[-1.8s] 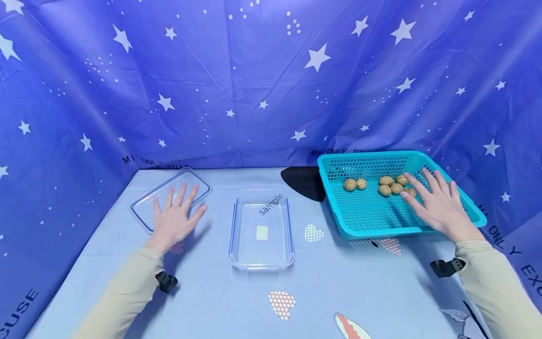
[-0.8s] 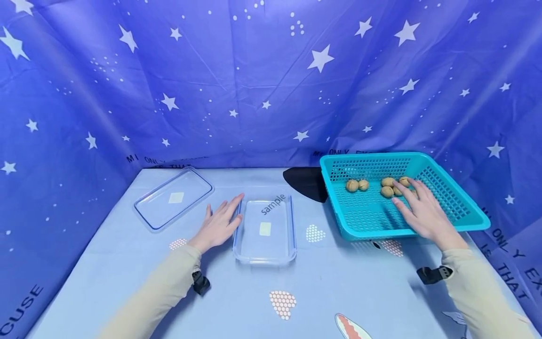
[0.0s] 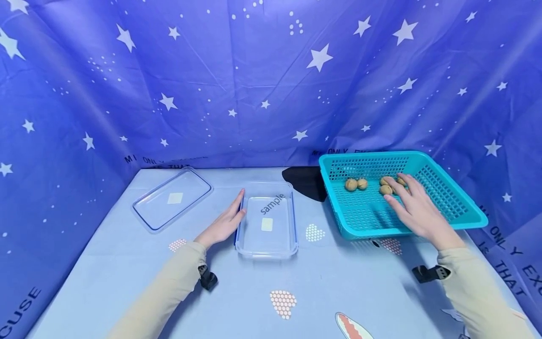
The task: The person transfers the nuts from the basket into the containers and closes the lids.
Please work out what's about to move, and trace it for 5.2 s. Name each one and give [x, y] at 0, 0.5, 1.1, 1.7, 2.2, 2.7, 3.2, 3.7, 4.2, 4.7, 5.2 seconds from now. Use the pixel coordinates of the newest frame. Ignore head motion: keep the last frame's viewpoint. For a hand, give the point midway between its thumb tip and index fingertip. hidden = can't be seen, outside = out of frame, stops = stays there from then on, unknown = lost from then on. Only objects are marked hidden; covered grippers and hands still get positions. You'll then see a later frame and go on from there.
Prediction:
walnut: [351, 185] [351, 185] [351, 185] [351, 185] [351, 185] [351, 185] [348, 191] [348, 190] [351, 181] [347, 175] [332, 172]
right hand: [392, 188] [382, 182] [377, 157] [359, 161] [360, 173] [357, 182] [352, 189] [353, 188] [356, 179] [351, 174] [336, 171]

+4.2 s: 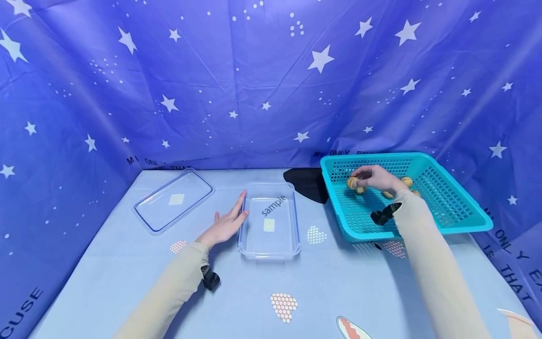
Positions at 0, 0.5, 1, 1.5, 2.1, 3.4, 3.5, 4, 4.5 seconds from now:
walnut: [353, 183] [349, 177] [334, 174] [316, 180] [298, 191] [256, 221] stops
right hand: [358, 181] [353, 176] [337, 172] [319, 177] [298, 188] [266, 202] [270, 201] [301, 191] [327, 184]

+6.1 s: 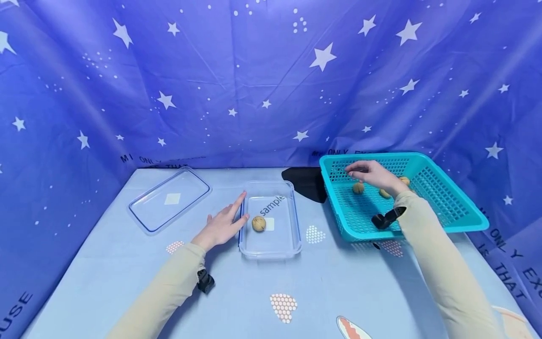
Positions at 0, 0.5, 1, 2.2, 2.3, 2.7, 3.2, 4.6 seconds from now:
walnut: [358, 188] [358, 188] [358, 188] [351, 181] [349, 179] [347, 174] [343, 170] [298, 184]
right hand: [352, 172] [358, 174] [358, 180] [353, 180] [352, 179] [349, 174] [346, 170] [299, 185]

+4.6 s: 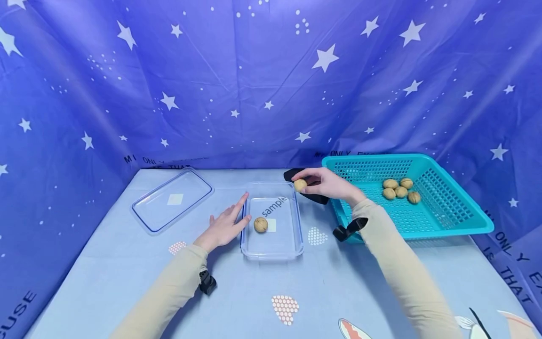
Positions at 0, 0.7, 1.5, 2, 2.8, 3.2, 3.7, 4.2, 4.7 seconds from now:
walnut: [300, 186] [275, 191] [259, 200] [263, 207] [264, 213] stops
right hand: [301, 186] [276, 193] [260, 201] [263, 202] [273, 200] [289, 192] [326, 180] [353, 173] [371, 168]

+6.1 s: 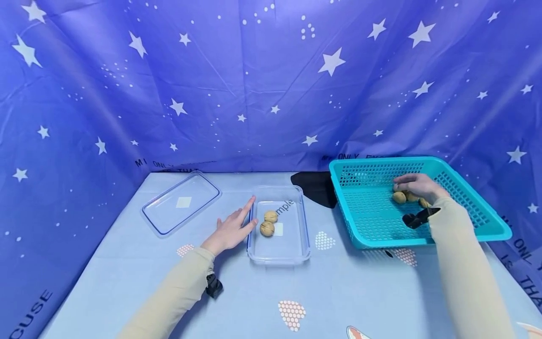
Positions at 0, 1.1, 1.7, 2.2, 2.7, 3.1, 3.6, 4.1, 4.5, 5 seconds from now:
walnut: [399, 197] [383, 201] [375, 195] [366, 188] [359, 186] [354, 185] [340, 192] [319, 204] [303, 212] [291, 216]
right hand: [400, 185] [389, 198] [381, 194] [373, 188] [365, 185] [359, 186] [344, 192] [322, 203] [307, 211] [294, 216]

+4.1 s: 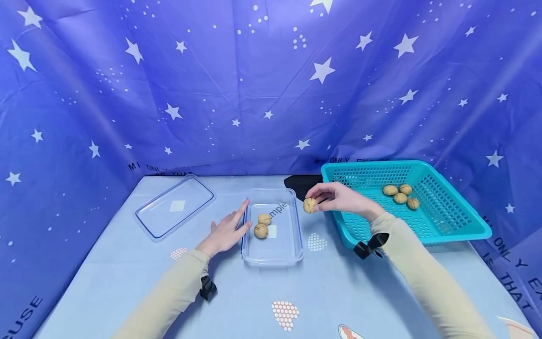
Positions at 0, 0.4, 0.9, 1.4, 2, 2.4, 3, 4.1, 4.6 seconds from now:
walnut: [311, 205] [296, 213] [284, 217] [275, 229] [267, 247] stops
right hand: [314, 205] [299, 212] [287, 218] [278, 227] [276, 232] [277, 228] [288, 215] [333, 191] [350, 186]

